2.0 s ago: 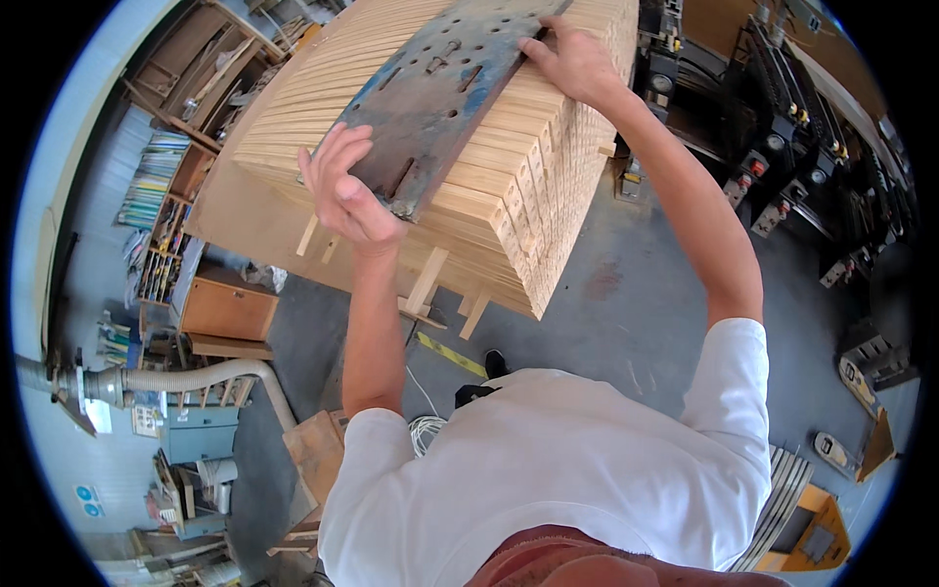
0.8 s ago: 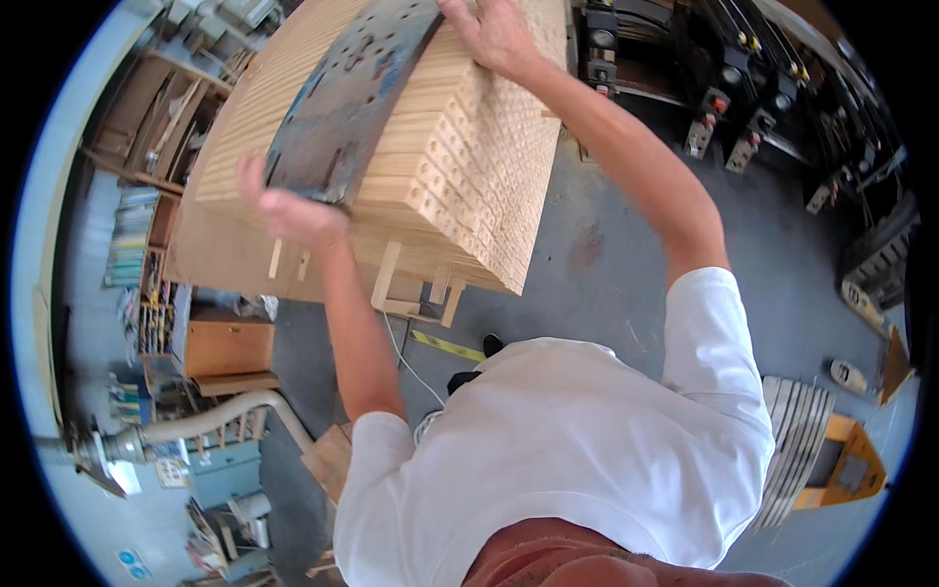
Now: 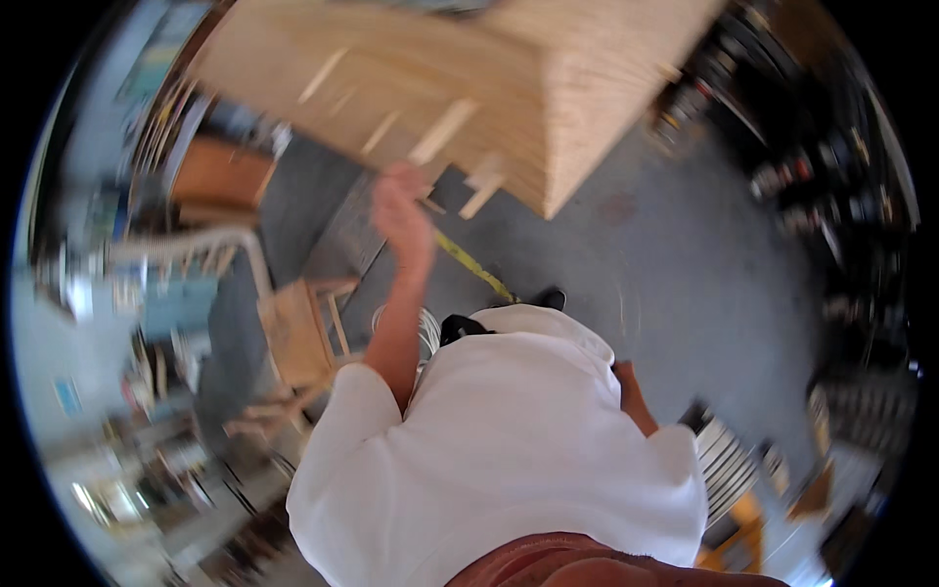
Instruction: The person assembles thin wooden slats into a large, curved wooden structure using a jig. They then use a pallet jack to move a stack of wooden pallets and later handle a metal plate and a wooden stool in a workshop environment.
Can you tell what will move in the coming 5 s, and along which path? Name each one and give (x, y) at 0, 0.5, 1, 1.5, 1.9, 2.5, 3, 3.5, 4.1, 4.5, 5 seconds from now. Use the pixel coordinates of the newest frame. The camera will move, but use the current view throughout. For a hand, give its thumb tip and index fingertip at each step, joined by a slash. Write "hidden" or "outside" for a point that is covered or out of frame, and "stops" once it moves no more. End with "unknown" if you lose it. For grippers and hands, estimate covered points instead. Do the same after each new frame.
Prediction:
wooden chair: (296, 349) (296, 349) (296, 349) (296, 349) (296, 349) (296, 349) (266, 352) (259, 360) (439, 368) (567, 362) (612, 343)
left hand: (393, 179)/(409, 169) (433, 373)/(433, 377) (517, 447)/(527, 446) (448, 471)/(456, 467) (429, 469)/(434, 471) (250, 416)/(261, 414) (223, 397)/(226, 394) (186, 389)/(187, 392) (330, 422)/(327, 420) (476, 402)/(469, 403) (560, 453)/(574, 433)
right hand: (605, 356)/(605, 365) (575, 267)/(577, 272) (490, 306)/(498, 303) (433, 370)/(439, 362) (402, 361)/(410, 360) (314, 367)/(332, 379) (288, 372)/(292, 377) (304, 408)/(299, 412) (477, 440)/(458, 442) (590, 427)/(582, 432) (707, 407)/(704, 404)

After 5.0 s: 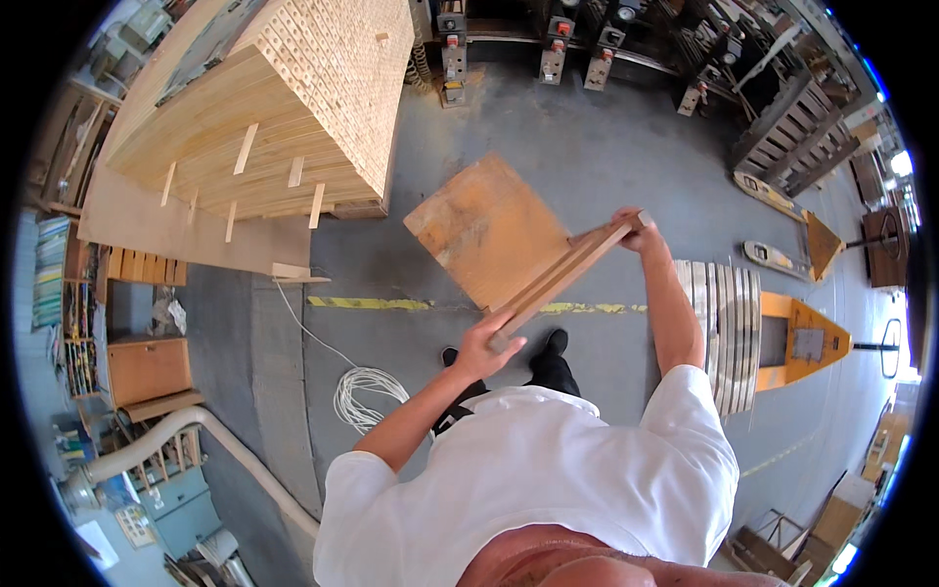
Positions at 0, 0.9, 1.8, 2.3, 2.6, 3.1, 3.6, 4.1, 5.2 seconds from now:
wooden chair: (499, 242) (525, 243) (524, 223) stops
left hand: (521, 340)/(514, 312) (586, 335)/(573, 317) (583, 329)/(578, 322) (683, 287)/(677, 282) (692, 350)/(687, 345) (704, 402)/(699, 397) (733, 436)/(728, 430) (713, 537)/(713, 531) (554, 553)/(557, 552)
right hand: (622, 215)/(618, 217) (631, 247)/(610, 258) (703, 367)/(700, 375) (665, 439)/(657, 444) (626, 465)/(619, 469) (658, 516)/(653, 516) (699, 531)/(691, 531) (673, 524)/(668, 517) (560, 477)/(563, 473)

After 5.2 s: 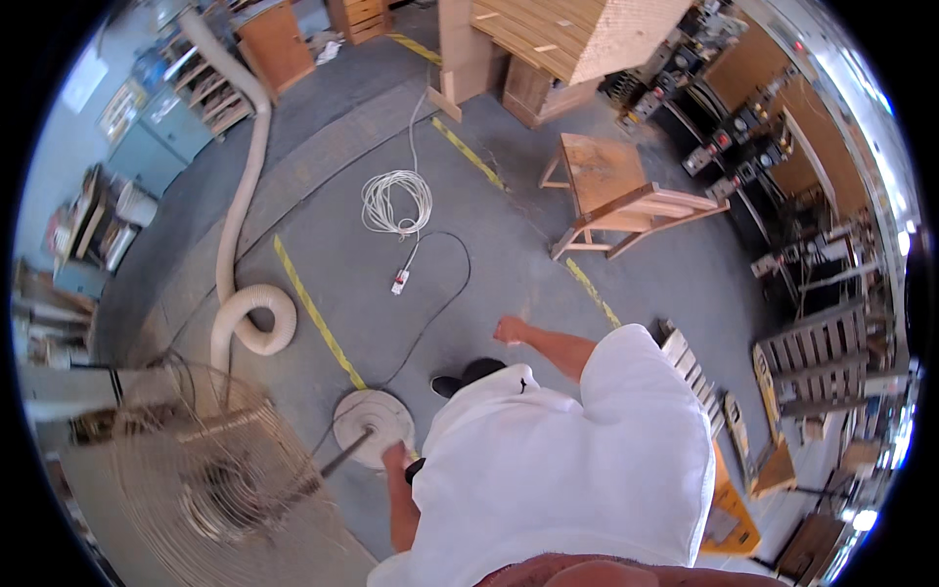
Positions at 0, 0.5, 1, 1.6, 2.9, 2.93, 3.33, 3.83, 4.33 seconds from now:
light blue metal cabinet door: (179, 125) (179, 125) (179, 125) (179, 125) (179, 125) (179, 125) (182, 122) (189, 119) (209, 113)
left hand: (398, 439)/(401, 444) (278, 264)/(279, 268) (243, 320)/(247, 323) (157, 226)/(161, 230) (131, 220)/(133, 222) (132, 221)/(134, 223) (138, 228)/(140, 230) (151, 188)/(153, 188) (155, 183)/(157, 183)
right hand: (496, 338)/(501, 338) (433, 293)/(443, 295) (273, 167)/(280, 169) (241, 179)/(246, 178) (178, 151)/(183, 146) (177, 150)/(181, 145) (174, 148)/(178, 146) (182, 136)/(185, 135) (185, 161)/(194, 153)

